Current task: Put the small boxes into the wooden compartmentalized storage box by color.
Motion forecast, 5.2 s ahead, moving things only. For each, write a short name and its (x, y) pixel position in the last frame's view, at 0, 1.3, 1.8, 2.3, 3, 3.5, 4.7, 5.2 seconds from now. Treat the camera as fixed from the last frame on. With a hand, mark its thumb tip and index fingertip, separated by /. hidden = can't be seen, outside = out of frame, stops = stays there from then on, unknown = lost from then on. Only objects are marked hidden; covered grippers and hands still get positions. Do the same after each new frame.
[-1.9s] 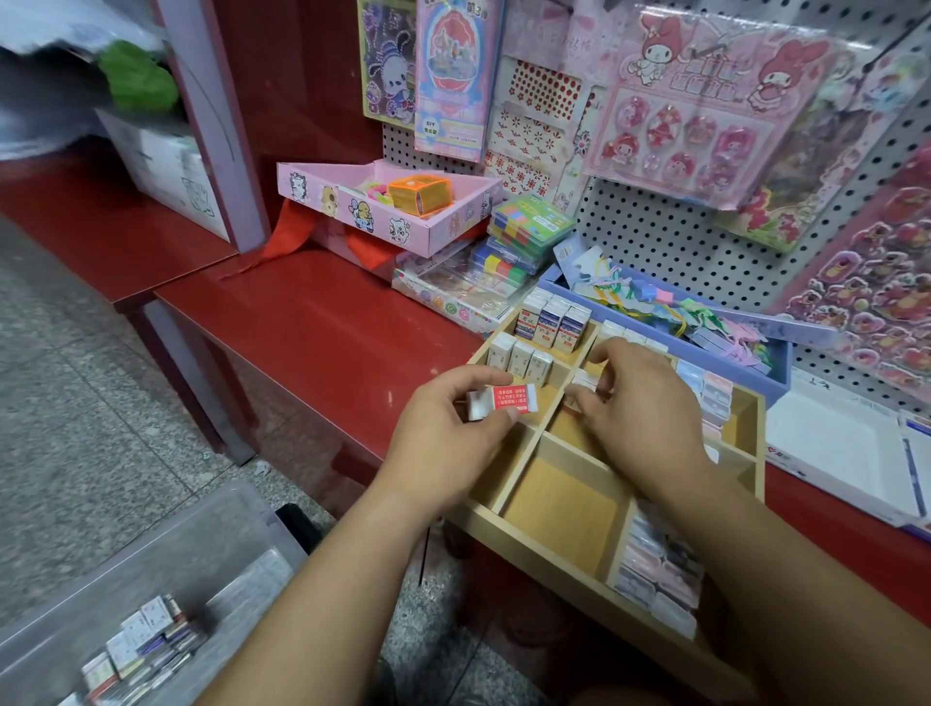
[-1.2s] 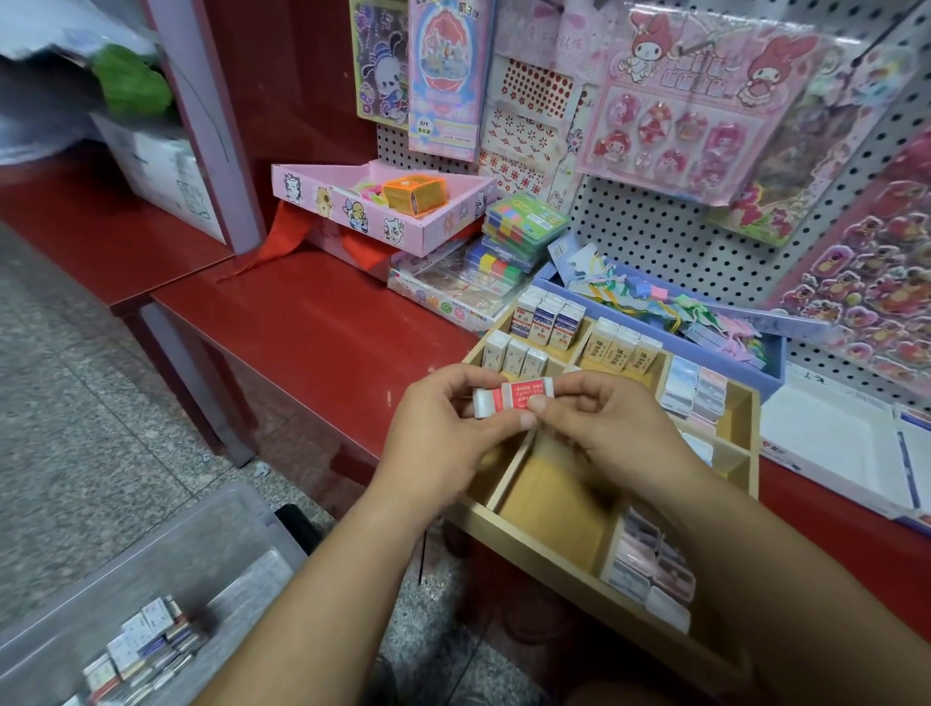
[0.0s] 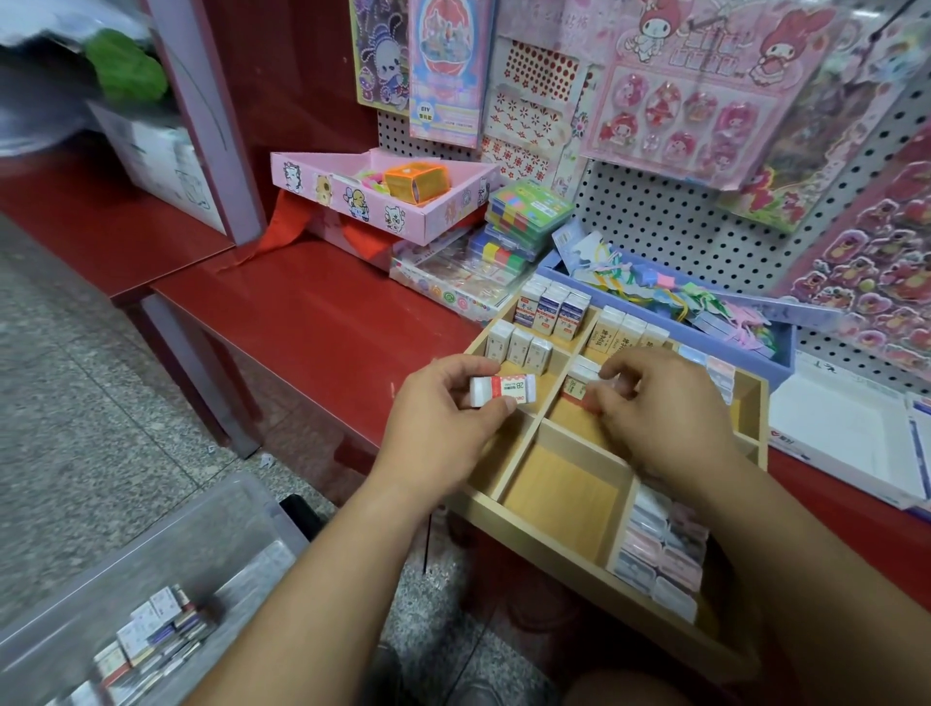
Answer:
clear plastic storage bin: (153, 604) (153, 604) (153, 604) (153, 604) (153, 604) (153, 604) (191, 678) (212, 668)
red and white eraser box: (505, 389) (625, 404) (625, 405) (625, 407) hidden hidden hidden hidden
blue and white eraser box: hidden (524, 405) (554, 351) (572, 312) hidden hidden hidden hidden
left hand: (513, 400)/(502, 371) (514, 404)/(519, 390) (488, 380)/(491, 367) (457, 393)/(439, 361) (386, 407)/(376, 400) (35, 692)/(29, 686) outside outside
right hand: (590, 380)/(598, 378) (624, 398)/(634, 392) (560, 358)/(574, 343) (566, 313)/(577, 302) (496, 348)/(513, 358) (211, 579)/(241, 565) (244, 538)/(270, 480) (264, 534)/(280, 479)

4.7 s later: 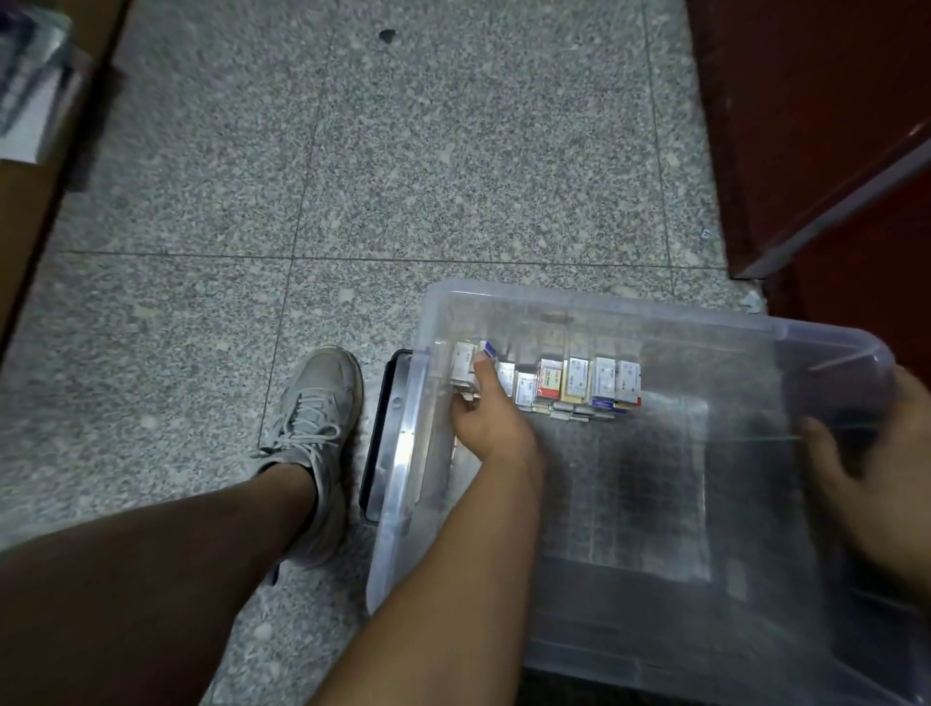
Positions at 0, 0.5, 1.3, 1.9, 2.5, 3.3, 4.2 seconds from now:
clear plastic storage bin: (633, 495) (638, 495) (630, 495) (635, 498) (673, 440) stops
left hand: (479, 354)/(474, 385) (465, 345)/(481, 379) (504, 353)/(472, 391) (542, 372)/(487, 385) unknown
right hand: (800, 424)/(869, 375) (799, 431)/(857, 377) (806, 448)/(853, 402) (796, 441)/(866, 395) unknown

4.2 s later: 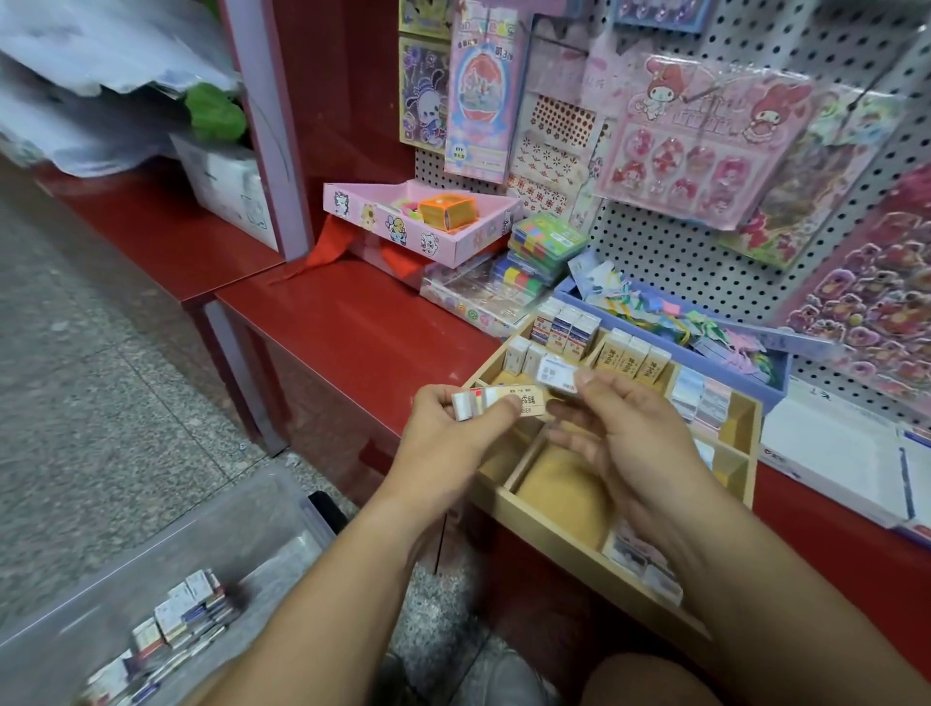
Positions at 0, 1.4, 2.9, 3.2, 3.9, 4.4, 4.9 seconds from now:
tan eraser box: (518, 400) (537, 375) (653, 366) (651, 355) stops
white eraser box: hidden hidden (536, 375) (544, 372) (562, 363) (552, 361) (549, 380)
left hand: (523, 400)/(477, 396) (544, 392)/(494, 376) (528, 380)/(502, 370) (535, 379)/(508, 373) (502, 372)/(482, 369) (506, 371)/(491, 365) (506, 370)/(489, 366)
right hand: (576, 374)/(563, 381) (547, 376)/(546, 372) (647, 363)/(678, 349) (553, 357)/(552, 371) (557, 364)/(574, 353) (539, 366)/(552, 349) (546, 384)/(562, 370)

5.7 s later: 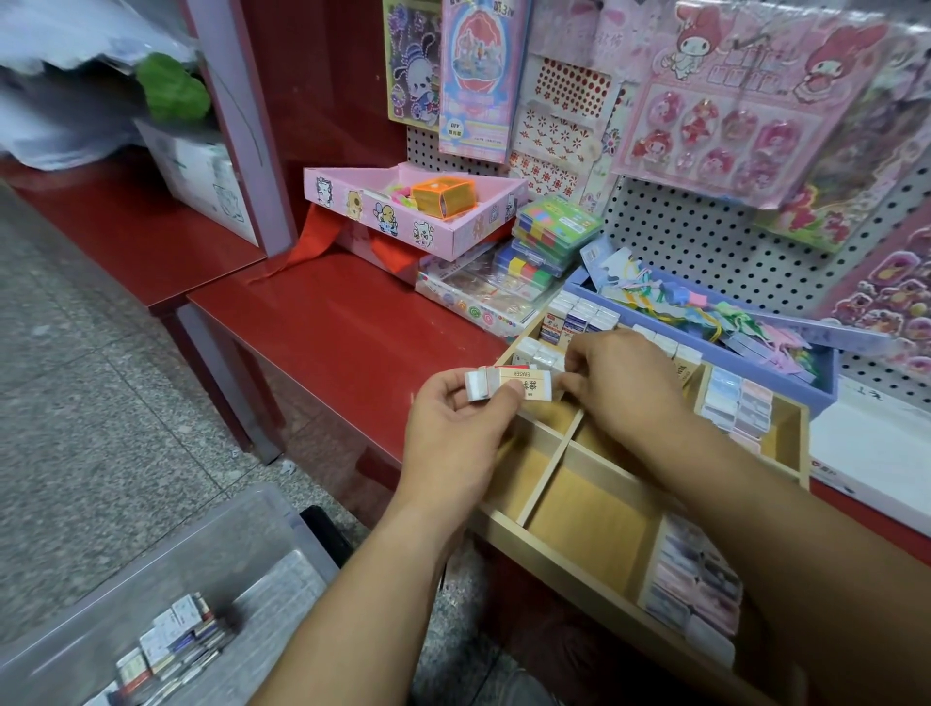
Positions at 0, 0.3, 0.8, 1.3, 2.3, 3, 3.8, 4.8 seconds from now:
tan eraser box: (519, 383) (525, 379) (559, 384) (641, 347) hidden hidden hidden hidden
red and white eraser box: hidden hidden hidden (529, 387) (562, 388) (613, 409) hidden hidden
red and white eraser box: hidden hidden hidden hidden (521, 386) (548, 407) (580, 403) hidden
left hand: (516, 386)/(494, 378) (520, 385)/(498, 376) (530, 386)/(520, 384) (522, 385)/(515, 386) (541, 392)/(525, 382) (548, 406)/(534, 395) (547, 411)/(537, 397) (530, 405)/(521, 398)
right hand: (553, 373)/(573, 370) (547, 359)/(552, 392) (569, 389)/(560, 388) (641, 349)/(653, 351) (570, 394)/(565, 400) (596, 414)/(616, 401) (588, 406)/(595, 394) (567, 381)/(566, 383)

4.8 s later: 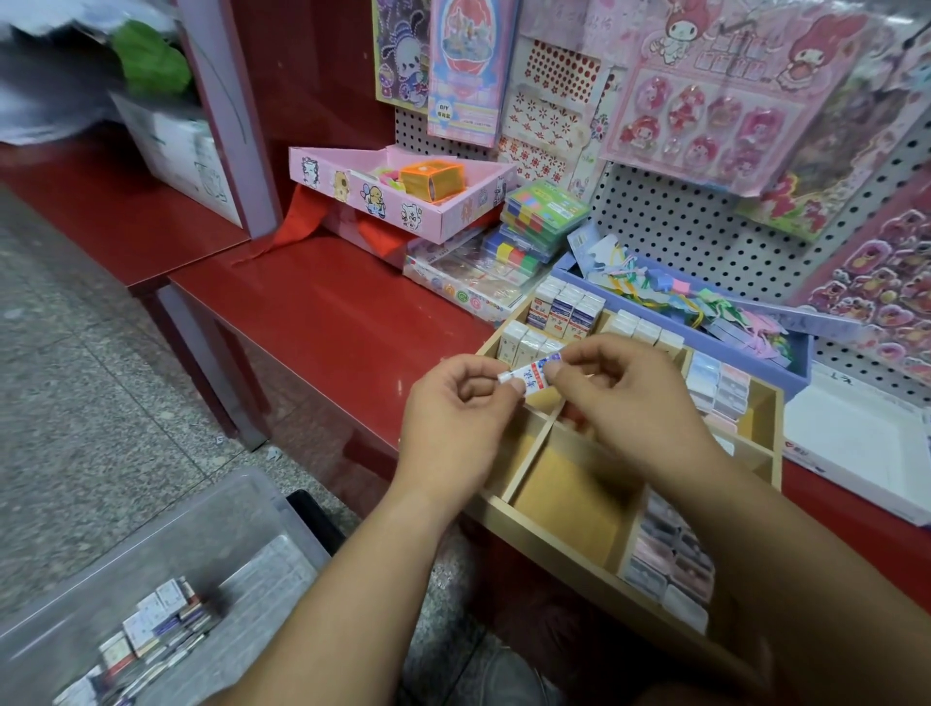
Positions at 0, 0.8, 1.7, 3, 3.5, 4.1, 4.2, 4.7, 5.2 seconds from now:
clear plastic storage bin: (167, 597) (167, 597) (167, 597) (172, 673) (175, 671) (182, 666) (183, 665) (188, 669) (115, 660)
blue and white eraser box: (532, 376) (543, 299) hidden hidden hidden hidden hidden hidden hidden
red and white eraser box: hidden hidden hidden (122, 646) (122, 646) (122, 644) (124, 644) (86, 674) (143, 603)
left hand: (516, 385)/(507, 379) (486, 401)/(458, 371) (376, 442)/(344, 424) (130, 649)/(121, 681) (121, 646)/(125, 680) (126, 636)/(110, 681) (127, 637)/(111, 680) (101, 664)/(73, 688) (163, 613)/(143, 601)
right hand: (552, 362)/(552, 364) (537, 298)/(550, 290) (444, 413)/(458, 423) (246, 534)/(271, 490) (237, 535)/(264, 495) (246, 534)/(267, 485) (245, 533)/(265, 485) (250, 534)/(265, 504) (160, 584)/(159, 580)

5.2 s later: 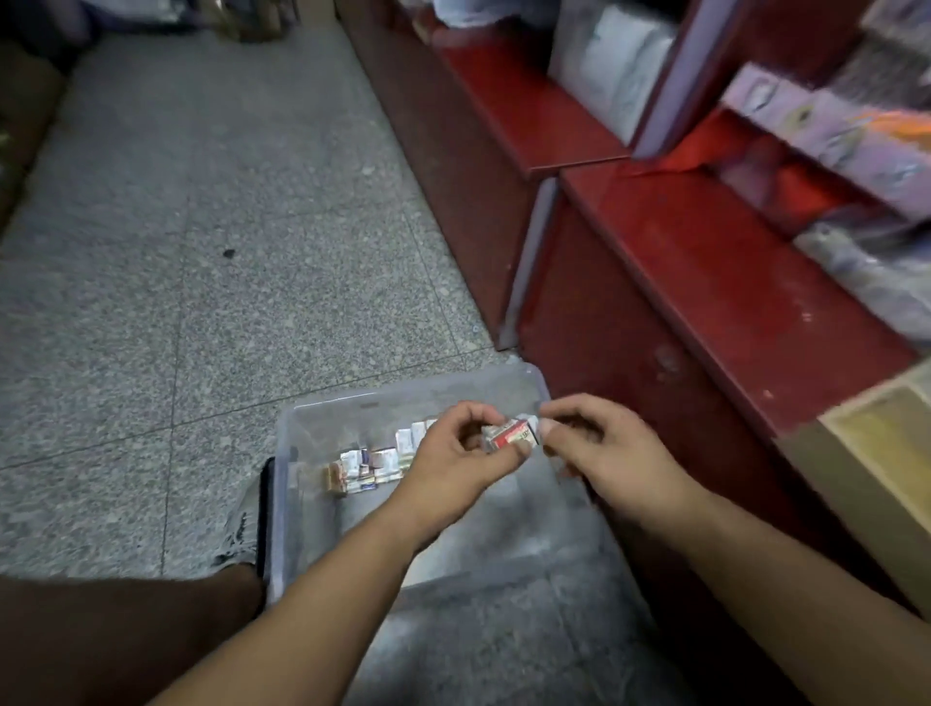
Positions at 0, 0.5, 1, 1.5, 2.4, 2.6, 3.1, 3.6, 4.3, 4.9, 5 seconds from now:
red and white eraser box: (514, 434) outside outside outside outside outside outside outside outside hidden hidden
left hand: (522, 449)/(506, 431) outside outside outside outside outside outside outside outside outside outside
right hand: (535, 427)/(533, 423) outside outside outside outside outside outside outside outside outside outside

